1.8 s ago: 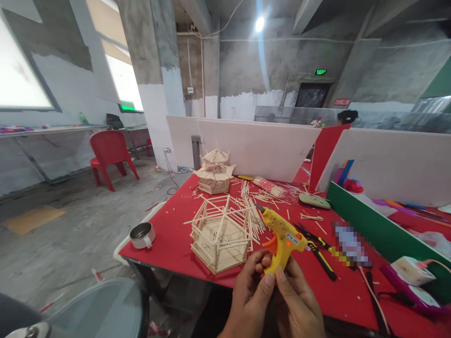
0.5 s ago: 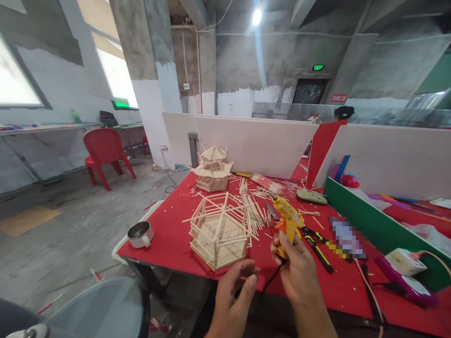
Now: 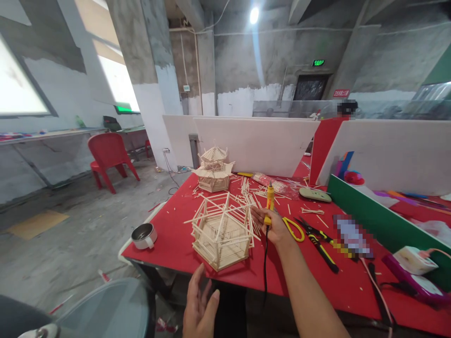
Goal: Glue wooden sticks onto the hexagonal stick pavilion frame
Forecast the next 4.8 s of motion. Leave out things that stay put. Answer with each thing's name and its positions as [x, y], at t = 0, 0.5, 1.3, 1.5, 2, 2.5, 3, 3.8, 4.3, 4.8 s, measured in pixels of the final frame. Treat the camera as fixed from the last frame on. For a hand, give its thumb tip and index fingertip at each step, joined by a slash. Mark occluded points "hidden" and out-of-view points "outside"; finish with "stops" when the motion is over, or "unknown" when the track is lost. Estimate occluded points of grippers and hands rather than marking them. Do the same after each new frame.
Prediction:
yellow hot glue gun: [270, 203] [272, 211] [276, 225] [269, 205] [261, 204] [278, 233] [271, 237] [282, 208] [257, 196] [249, 196]
left hand: [213, 288]/[203, 267] [218, 282]/[204, 262] [200, 254]/[187, 237] [204, 264]/[194, 250] [200, 250]/[197, 241] unknown

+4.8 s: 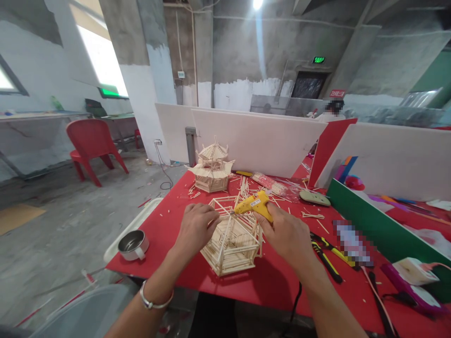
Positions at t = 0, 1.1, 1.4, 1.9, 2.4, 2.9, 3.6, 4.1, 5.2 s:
left hand: [221, 219]/[220, 221] [220, 218]/[221, 221] [219, 218]/[220, 221] [218, 218]/[220, 221] [219, 218]/[220, 221] [222, 220]/[216, 227] [231, 252]/[217, 269] [228, 249]/[223, 265] [228, 249]/[222, 266]

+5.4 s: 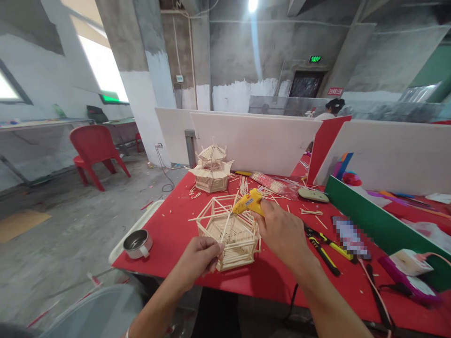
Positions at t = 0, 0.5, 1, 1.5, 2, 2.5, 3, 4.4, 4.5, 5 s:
yellow hot glue gun: [251, 202] [251, 203] [253, 213] [253, 232] [253, 233] [256, 235] [258, 237] [267, 217] [267, 213] [256, 210]
left hand: [226, 244]/[221, 261] [223, 255]/[215, 263] [221, 251]/[213, 268] [223, 251]/[219, 268] [223, 251]/[218, 268] [225, 247]/[221, 265] [226, 246]/[223, 265] [230, 218]/[215, 229] [233, 217]/[220, 227] [228, 220]/[222, 226]
right hand: [259, 213]/[261, 203] [259, 214]/[261, 204] [259, 225]/[261, 217] [258, 246]/[260, 239] [257, 248]/[258, 243] [259, 249]/[260, 245] [262, 251]/[263, 244] [269, 232]/[273, 226] [269, 226]/[273, 220] [261, 223]/[265, 215]

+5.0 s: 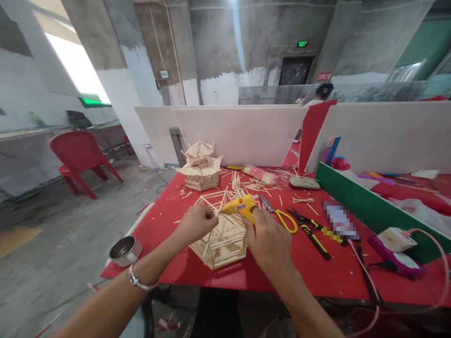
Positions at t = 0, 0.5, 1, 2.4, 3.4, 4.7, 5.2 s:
yellow hot glue gun: [242, 206] [240, 205] [240, 205] [247, 209] [245, 215] [254, 208] [246, 208]
left hand: [215, 219]/[209, 226] [217, 219]/[209, 227] [217, 219]/[208, 227] [214, 222]/[206, 233] stops
right hand: [248, 219]/[252, 210] [245, 218]/[249, 208] [245, 217]/[250, 208] [242, 227]/[247, 221] [235, 228]/[242, 225] [252, 220]/[259, 219] [245, 217]/[254, 217]

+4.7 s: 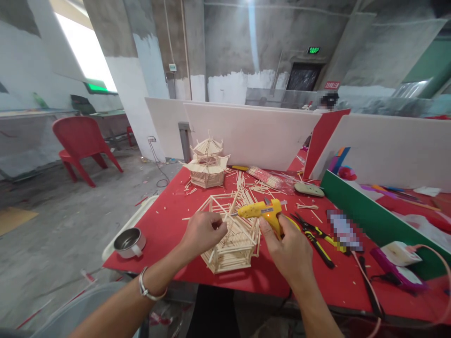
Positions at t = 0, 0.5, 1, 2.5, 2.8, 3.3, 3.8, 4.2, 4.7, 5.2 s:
yellow hot glue gun: [266, 209] [258, 209] stops
left hand: [222, 225]/[214, 234] [223, 224]/[215, 234] [224, 225]/[216, 234] [223, 215]/[223, 220] [245, 289]/[242, 304] [250, 287]/[246, 299] [250, 292]/[241, 296] [232, 229]/[223, 243] [224, 224]/[220, 232] [222, 226]/[219, 233]

